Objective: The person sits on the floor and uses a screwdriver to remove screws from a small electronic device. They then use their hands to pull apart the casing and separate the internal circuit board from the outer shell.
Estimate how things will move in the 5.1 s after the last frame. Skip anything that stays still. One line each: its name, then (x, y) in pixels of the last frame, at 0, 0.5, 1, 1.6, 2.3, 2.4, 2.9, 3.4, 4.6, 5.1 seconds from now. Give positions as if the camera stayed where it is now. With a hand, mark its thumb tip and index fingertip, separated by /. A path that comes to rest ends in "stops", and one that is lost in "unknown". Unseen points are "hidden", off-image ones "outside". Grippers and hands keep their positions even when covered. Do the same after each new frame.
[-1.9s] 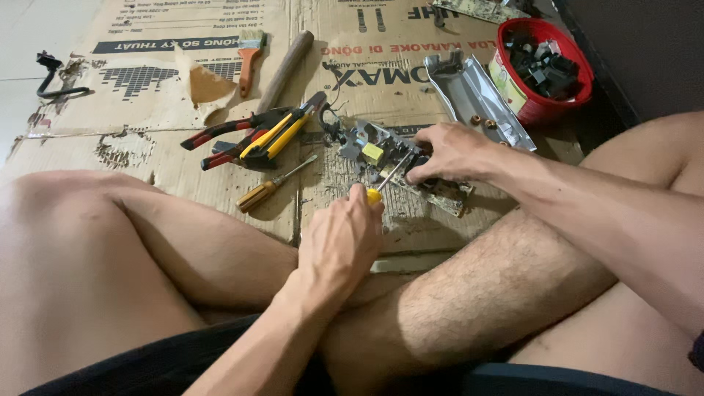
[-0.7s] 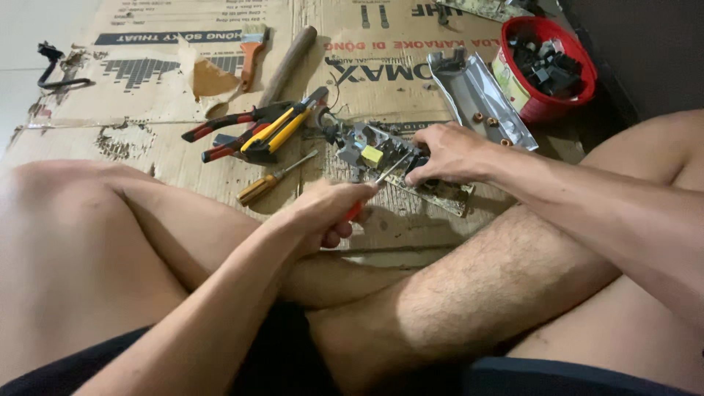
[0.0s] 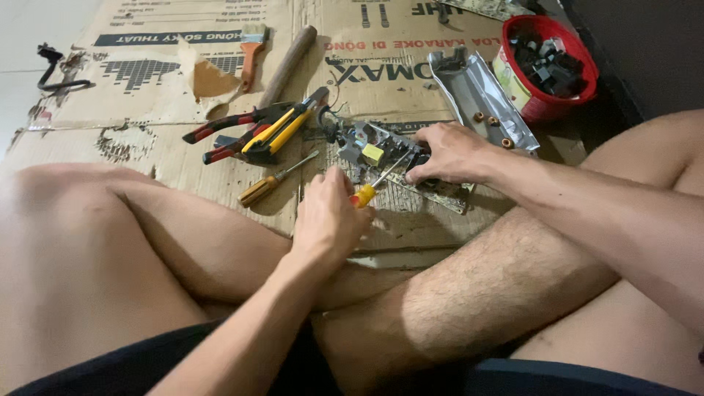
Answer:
left hand: (368, 216)/(348, 202) (380, 202)/(348, 186) (382, 194)/(361, 221) (381, 198)/(356, 197) (366, 194)/(353, 210) (363, 188)/(359, 215) (383, 190)/(358, 202) (361, 213)/(353, 197) (382, 208)/(350, 191) (364, 213)/(354, 200)
right hand: (412, 192)/(420, 158) (413, 190)/(419, 159) (412, 192)/(419, 156) (410, 181)/(416, 144) (413, 193)/(421, 162) (411, 191)/(420, 160) (408, 189)/(417, 153) (410, 180)/(417, 146) (407, 187)/(416, 150) (404, 173)/(418, 140)

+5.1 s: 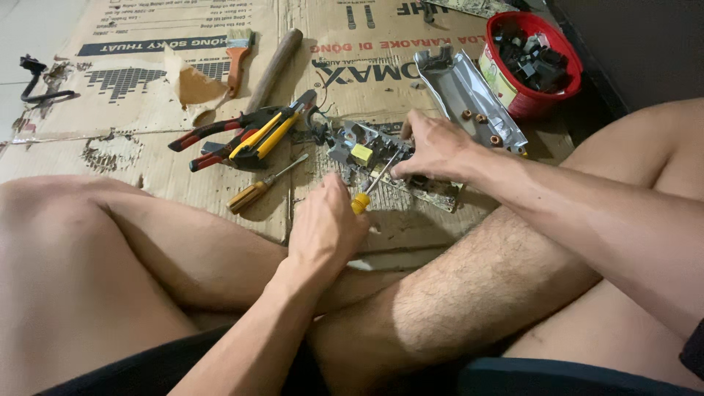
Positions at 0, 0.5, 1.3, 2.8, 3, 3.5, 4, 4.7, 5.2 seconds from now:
left hand: (353, 215)/(342, 202) (354, 205)/(339, 196) (367, 195)/(348, 204) (358, 189)/(348, 216) (373, 198)/(352, 217) (363, 196)/(347, 213) (364, 196)/(347, 215) stops
right hand: (393, 173)/(407, 139) (401, 166)/(408, 158) (407, 149)/(404, 153) (410, 150)/(404, 142) (411, 151)/(405, 142) (412, 150)/(404, 142) (412, 151)/(405, 143) stops

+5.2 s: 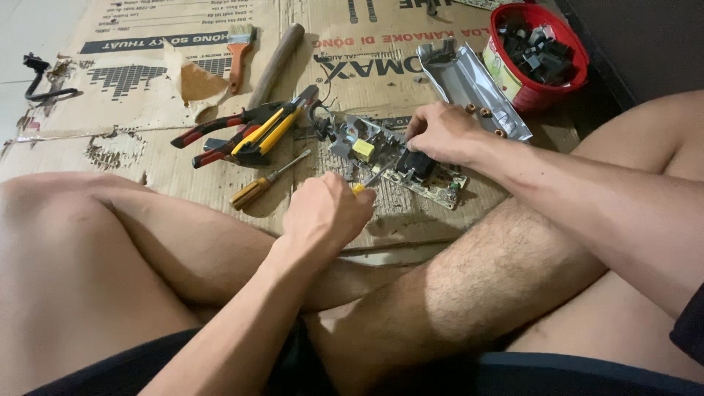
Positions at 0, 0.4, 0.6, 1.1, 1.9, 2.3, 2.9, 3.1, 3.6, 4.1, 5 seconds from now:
yellow and red screwdriver: (359, 188) (357, 200) (353, 198) (336, 194) (333, 187) (330, 186) (325, 190) (328, 190) (334, 189) (336, 188) (309, 126)
small amber-handled flat screwdriver: (268, 179) (268, 179) (268, 179) (268, 179) (268, 179) (268, 179) (268, 179) (268, 179) (268, 179) (268, 179) (257, 168)
left hand: (364, 191)/(349, 215) (362, 196)/(344, 218) (358, 199)/(340, 213) (347, 199)/(329, 210) (342, 194)/(321, 204) (340, 194)/(319, 202) (340, 193)/(320, 204) (342, 193)/(322, 205) (346, 200)/(324, 205) (342, 192)/(323, 202) (291, 184)/(274, 165)
right hand: (412, 150)/(409, 143) (401, 145)/(397, 146) (394, 152)/(394, 156) (401, 157)/(410, 163) (392, 163)/(393, 168) (391, 168)/(389, 171) (395, 168)/(393, 171) (397, 172)/(400, 178) (413, 89)/(416, 100) (389, 125)/(402, 112) (391, 180)/(397, 139)

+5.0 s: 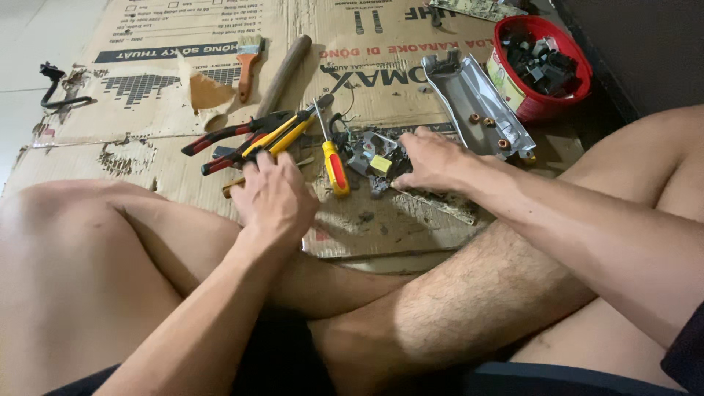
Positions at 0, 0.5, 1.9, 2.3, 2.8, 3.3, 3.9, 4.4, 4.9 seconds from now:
small amber-handled flat screwdriver: (267, 176) (295, 196) (323, 166) (323, 165) (323, 167) (324, 168) hidden hidden (343, 205)
circuit board with grey insulating sheet: (407, 174) (409, 175) (390, 164) (392, 164) (394, 167) (390, 164) (390, 163) (396, 195) (394, 195)
left hand: (300, 191)/(284, 173) (296, 194)/(295, 192) (328, 178)/(336, 178) (322, 172)/(327, 175) (334, 171)/(324, 169) (323, 169)/(320, 177) (334, 179)/(325, 180) (329, 219)/(334, 219) (321, 201)/(325, 216)
right hand: (398, 188)/(405, 148) (425, 209)/(437, 170) (390, 179)/(394, 145) (394, 189)/(397, 154) (387, 169)/(399, 156) (394, 186)/(402, 156) (397, 179)/(391, 136) (392, 218)/(400, 174) (381, 224)/(387, 179)

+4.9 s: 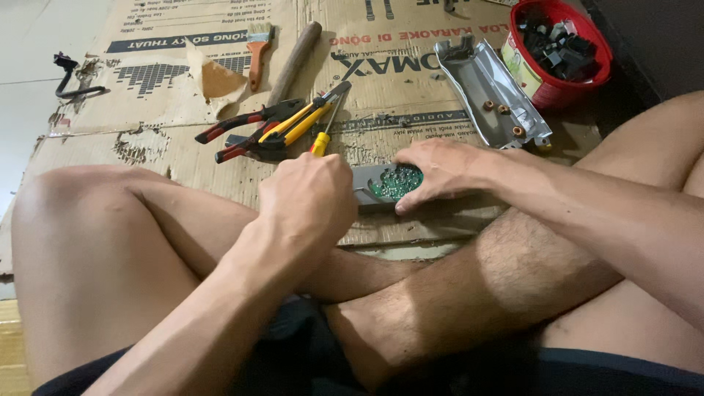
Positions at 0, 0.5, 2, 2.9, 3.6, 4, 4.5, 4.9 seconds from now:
small amber-handled flat screwdriver: (354, 190) hidden hidden hidden (351, 173) (341, 178) (342, 173) (348, 175)
circuit board with grey insulating sheet: (405, 181) (411, 177) (395, 168) (401, 164) (397, 164) (394, 168) stops
left hand: (331, 187)/(335, 203) (347, 184)/(348, 198) (348, 170)/(342, 174) (352, 189)/(360, 186) (353, 173)/(357, 166) (347, 183)/(348, 174) (338, 170)/(346, 176) (340, 164)/(341, 167)
right hand: (392, 210)/(397, 167) (423, 208)/(408, 166) (374, 196)/(371, 155) (364, 171)/(360, 155) (372, 172)/(372, 168) (378, 144)/(377, 142) (364, 189)/(369, 148) (364, 198)/(366, 150)

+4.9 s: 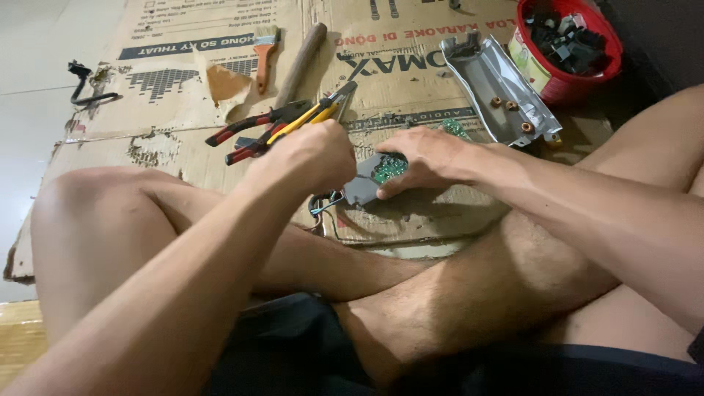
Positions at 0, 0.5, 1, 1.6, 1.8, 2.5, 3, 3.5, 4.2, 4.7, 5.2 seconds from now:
small amber-handled flat screwdriver: (355, 175) (350, 180) (349, 176) (347, 174) (351, 178) (352, 163) (361, 154) (358, 162) (361, 167) (326, 155) (336, 157)
left hand: (347, 164)/(348, 167) (355, 178)/(360, 177) (346, 173)/(353, 168) (348, 177)/(350, 169) (350, 179)/(351, 175) (346, 162)/(351, 162) (355, 148)/(359, 148) (356, 158)/(355, 156) (363, 165)/(365, 163) (307, 176)/(311, 171) (333, 156)/(336, 155)
right hand: (371, 197)/(372, 149) (381, 182)/(376, 148) (377, 187)/(376, 156) (380, 174)/(378, 147) (372, 170)/(364, 151) (382, 185)/(397, 150) (375, 192)/(386, 147) (378, 191)/(386, 152) (375, 159)/(378, 159) (387, 144)/(382, 143) (398, 170)/(387, 143)

